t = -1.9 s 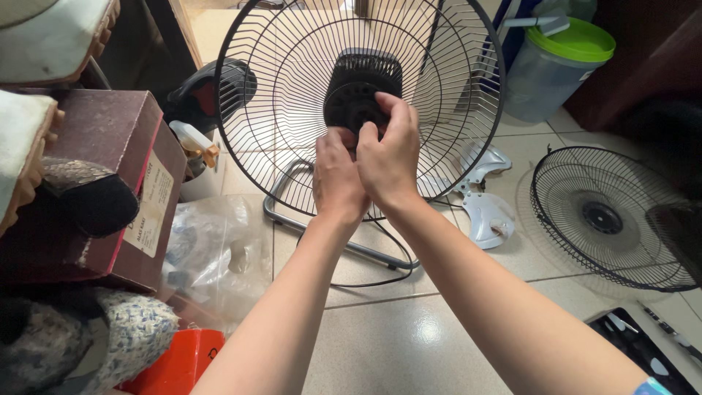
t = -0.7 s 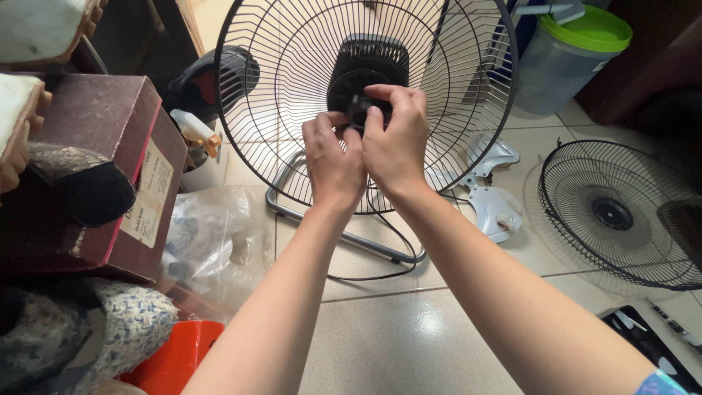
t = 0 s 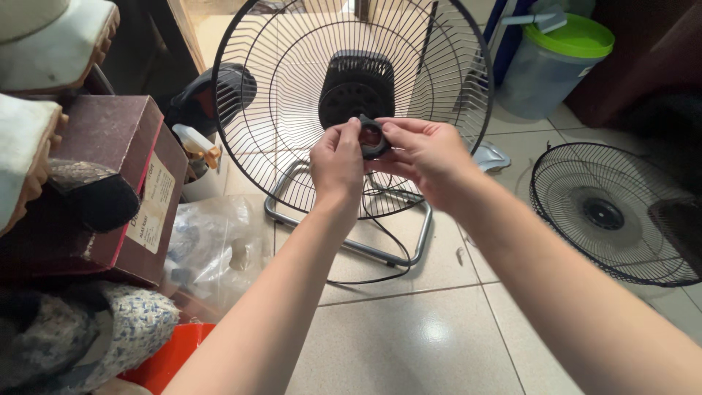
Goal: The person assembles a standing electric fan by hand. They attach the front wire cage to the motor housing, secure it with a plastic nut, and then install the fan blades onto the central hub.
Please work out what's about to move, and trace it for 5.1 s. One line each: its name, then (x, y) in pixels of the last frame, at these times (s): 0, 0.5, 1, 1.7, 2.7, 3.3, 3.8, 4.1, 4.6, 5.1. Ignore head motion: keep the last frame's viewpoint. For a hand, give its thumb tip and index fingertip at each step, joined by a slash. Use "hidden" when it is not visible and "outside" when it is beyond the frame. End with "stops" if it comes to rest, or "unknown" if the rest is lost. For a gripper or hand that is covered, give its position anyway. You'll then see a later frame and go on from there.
black plastic ring nut: (371, 138) (513, 137) (630, 173) (550, 257) (537, 265) stops
left hand: (353, 114)/(368, 126) (484, 121)/(505, 116) (598, 164)/(623, 161) (541, 244)/(548, 251) (582, 148)/(593, 150) (363, 122)/(367, 94) (360, 133)/(349, 107) (362, 131)/(351, 111) (350, 106)/(330, 88) (240, 95)/(205, 79)
right hand: (387, 125)/(376, 125) (540, 107)/(511, 125) (669, 159)/(640, 164) (575, 254)/(560, 250) (624, 130)/(612, 127) (391, 122)/(388, 105) (363, 133)/(373, 106) (365, 132)/(377, 111) (412, 88)/(409, 62) (469, 86)/(475, 45)

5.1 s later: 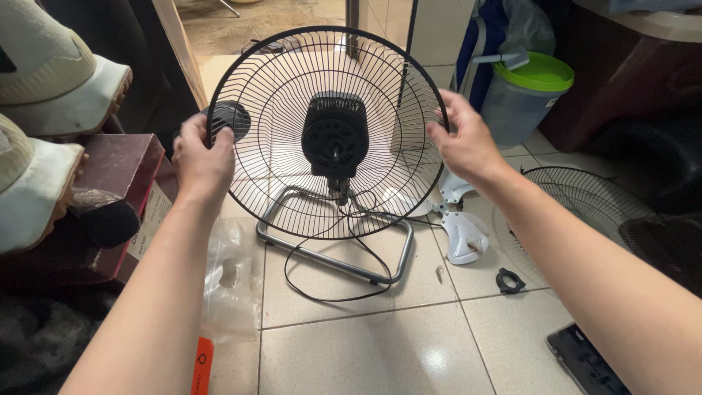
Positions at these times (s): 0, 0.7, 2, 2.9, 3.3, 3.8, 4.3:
black wire fan cage with open hub: (330, 136) (336, 162) (562, 219) (489, 321) (469, 331) (461, 325) (472, 329)
left hand: (229, 131)/(199, 118) (223, 144)/(224, 154) (463, 136)/(467, 167) (413, 265)/(414, 280) (396, 272)/(398, 286) (392, 262)/(392, 272) (403, 267)/(394, 274)
right hand: (424, 122)/(429, 89) (451, 141)/(439, 116) outside/(687, 151) (597, 278)/(577, 272) (564, 298)/(551, 293) (558, 298)/(547, 293) (572, 309)/(560, 300)

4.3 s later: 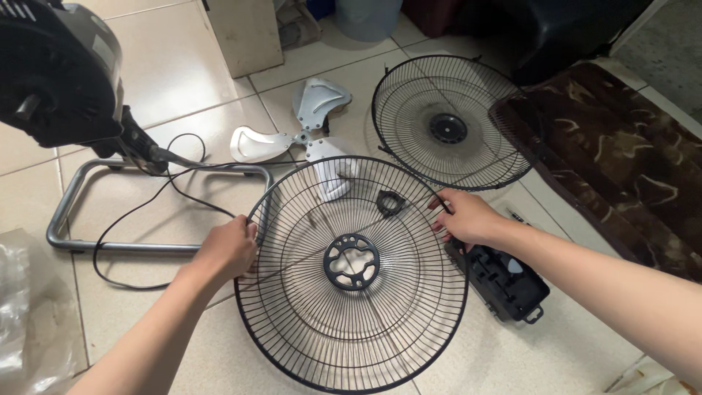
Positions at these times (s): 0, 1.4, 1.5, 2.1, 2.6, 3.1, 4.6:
black fan motor on metal stand: (55, 79) (55, 79) (55, 79) (55, 79) (55, 79) (37, 71) (21, 75)
left hand: (255, 225)/(251, 234) (339, 39)/(311, 16) outside outside (52, 28)/outside (17, 41)/outside (161, 60)/outside
right hand: (439, 215)/(430, 209) outside outside unknown

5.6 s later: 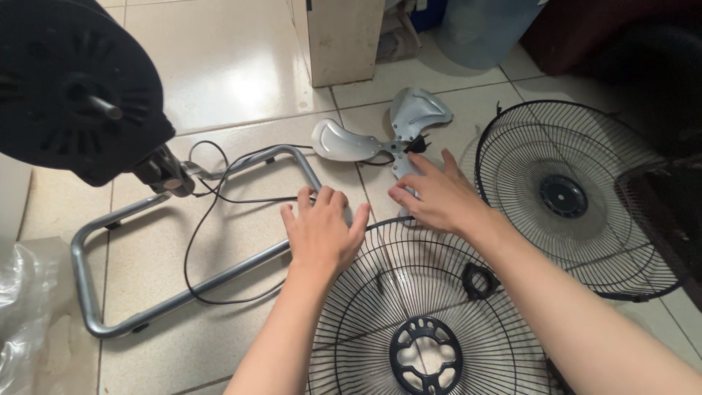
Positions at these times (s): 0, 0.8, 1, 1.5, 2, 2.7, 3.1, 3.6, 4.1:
black wire fan cage with open hub: (426, 351) (414, 311) (403, 307) stops
black fan motor on metal stand: (79, 97) (79, 97) (79, 97) (79, 97) (40, 92) outside stops
left hand: (365, 208)/(341, 206) (349, 212)/(334, 194) (310, 191)/(323, 166) outside outside/(1, 32) (181, 131)/(3, 79) (389, 323)/(354, 270) outside/(348, 381) outside/(274, 383)
right hand: (392, 193)/(398, 188) (401, 198)/(407, 183) (346, 152)/(350, 134) outside outside (682, 235)/(604, 37) outside outside/(645, 373) (594, 379)/(567, 378)

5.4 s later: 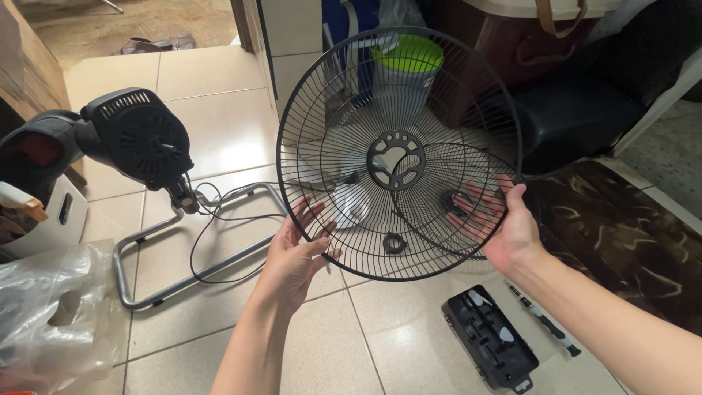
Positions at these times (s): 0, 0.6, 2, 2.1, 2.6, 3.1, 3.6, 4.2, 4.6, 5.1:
black wire fan cage with open hub: (397, 157) (348, 97) (182, 120) (183, 117) (179, 116) (180, 122) (179, 123) (177, 129) (184, 141) (208, 156)
left hand: (325, 241)/(307, 200) (239, 169)/(231, 139) outside/(19, 164) outside/(21, 163) outside/(19, 162) outside/(23, 171) outside/(17, 169) outside/(16, 177) outside/(11, 202) (9, 225)/(65, 206)
right hand: (525, 183)/(494, 173) (472, 127)/(425, 127) (292, 124)/(264, 123) (295, 121)/(274, 120) (134, 164)/(115, 124) (152, 146)/(149, 137) (170, 145)/(169, 135) (172, 142)/(176, 141) (182, 153)/(186, 147) (175, 144)/(180, 134)

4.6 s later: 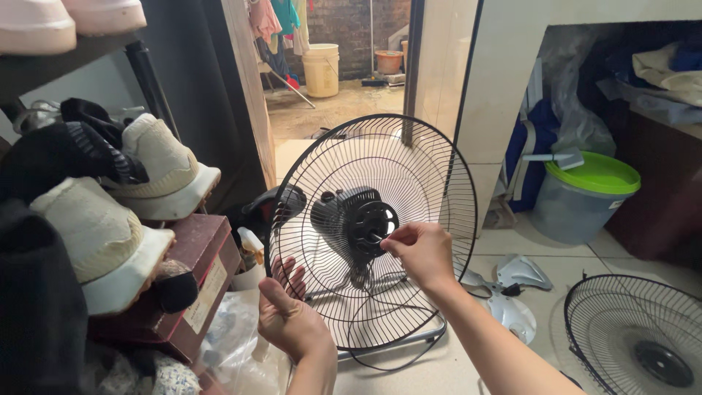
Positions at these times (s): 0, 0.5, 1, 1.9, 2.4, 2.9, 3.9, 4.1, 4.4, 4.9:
black wire fan cage with open hub: (373, 228) (390, 245) (375, 238) (358, 231) (365, 244) (372, 265) (376, 270) (374, 267) (369, 267) (365, 264)
left hand: (262, 280)/(283, 262) (289, 284)/(307, 271) (286, 268)/(299, 253) (272, 253)/(275, 252) (276, 263)/(256, 273) (373, 283)/(376, 283) (378, 270)/(378, 265) (376, 270)/(377, 264) (373, 267)/(375, 266) (366, 267)/(388, 265)
right hand: (386, 245)/(388, 240) (388, 239)/(394, 232) (370, 239)/(374, 233) (364, 232)/(369, 231) (371, 245)/(375, 246) (381, 269)/(387, 269) (394, 281)/(399, 281) (395, 281)/(396, 278) (447, 274)/(445, 272) (586, 246)/(581, 256)

